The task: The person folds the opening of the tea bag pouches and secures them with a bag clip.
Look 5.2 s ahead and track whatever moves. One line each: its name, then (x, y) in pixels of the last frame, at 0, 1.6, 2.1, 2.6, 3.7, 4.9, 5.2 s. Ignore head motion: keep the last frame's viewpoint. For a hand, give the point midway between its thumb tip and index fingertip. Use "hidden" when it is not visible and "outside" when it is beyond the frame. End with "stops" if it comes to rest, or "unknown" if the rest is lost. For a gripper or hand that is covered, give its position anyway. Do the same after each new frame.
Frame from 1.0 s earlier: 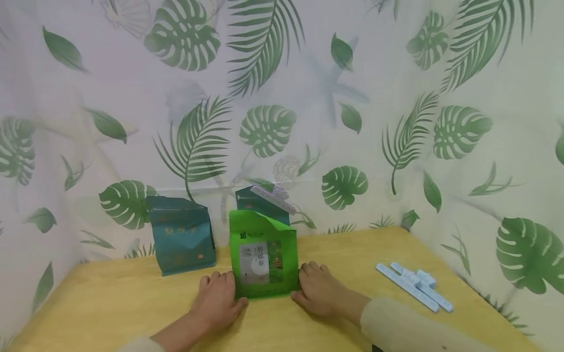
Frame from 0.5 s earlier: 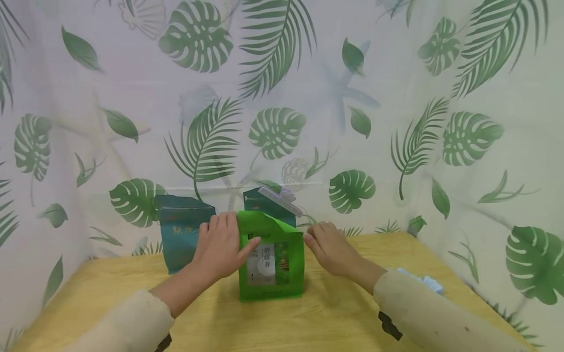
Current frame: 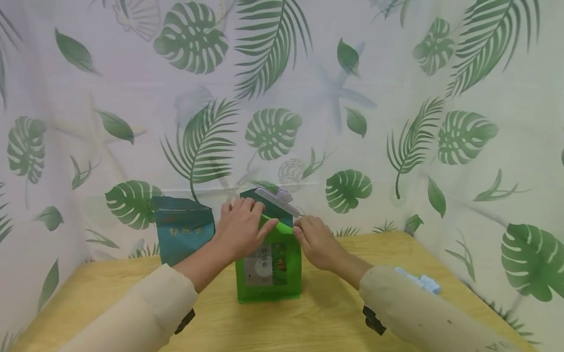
light blue bag clip: (411, 290) (411, 290) (400, 285) (385, 278) (324, 232) (292, 231) (285, 229)
left hand: (279, 213) (283, 224) (282, 225) (283, 226) (283, 227) (283, 221) (279, 215)

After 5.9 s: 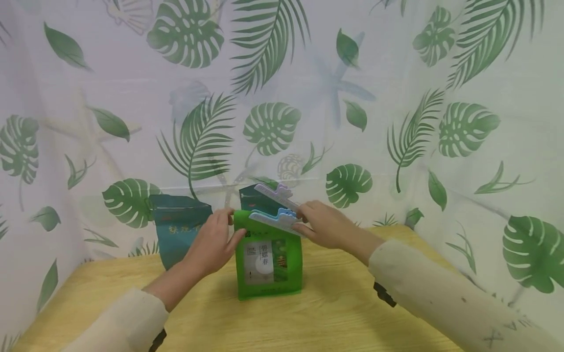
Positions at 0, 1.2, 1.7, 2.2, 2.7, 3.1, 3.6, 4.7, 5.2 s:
bright green tea pouch: (269, 255) (268, 255) (272, 247) (274, 240) stops
light blue bag clip: (276, 221) (286, 210) stops
left hand: (252, 217) (255, 270) (257, 265) (259, 258) (260, 258) (250, 258) (229, 260) (182, 250) (183, 250)
right hand: (303, 221) (309, 260) (310, 256) (311, 251) (312, 255) (306, 259) (297, 261) (259, 267) (257, 269)

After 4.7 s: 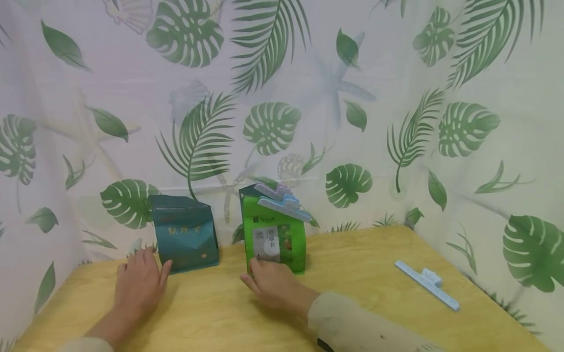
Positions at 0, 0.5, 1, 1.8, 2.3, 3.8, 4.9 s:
teal tea pouch with gold lettering: (186, 234) (186, 235) (188, 241) (186, 262) (194, 273) (209, 281) (233, 276)
left hand: (181, 251) (182, 251) (187, 255) (184, 273) (191, 271) (202, 287) (226, 286)
right hand: (259, 267) (257, 270) (257, 270) (258, 273) (251, 279) (257, 295) (280, 291)

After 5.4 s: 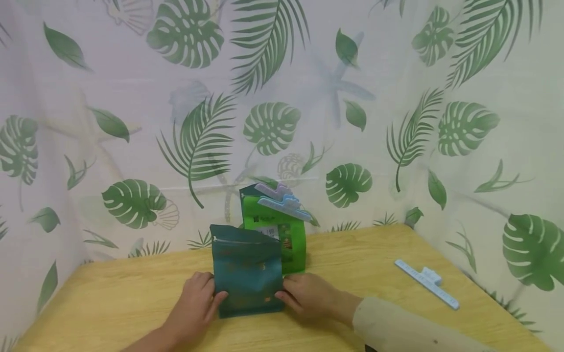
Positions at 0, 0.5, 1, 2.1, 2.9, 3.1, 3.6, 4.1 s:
teal tea pouch with gold lettering: (248, 272) (260, 270) (273, 268) (280, 264) (283, 265) stops
left hand: (238, 283) (248, 283) (260, 280) (268, 273) (282, 217) (294, 220) (296, 225) (294, 225)
right hand: (291, 287) (301, 284) (313, 280) (322, 272) (312, 231) stops

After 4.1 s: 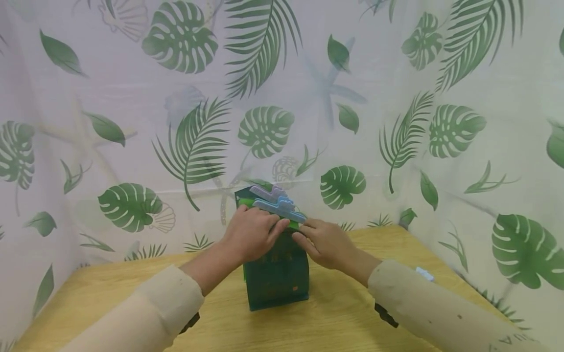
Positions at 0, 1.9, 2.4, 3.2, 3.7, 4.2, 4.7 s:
light blue bag clip: (425, 275) (420, 286) (401, 270) (325, 235) (321, 237) (302, 239) hidden
right hand: (305, 233) (413, 266) (392, 252) (333, 228) (329, 228) (311, 228) unknown

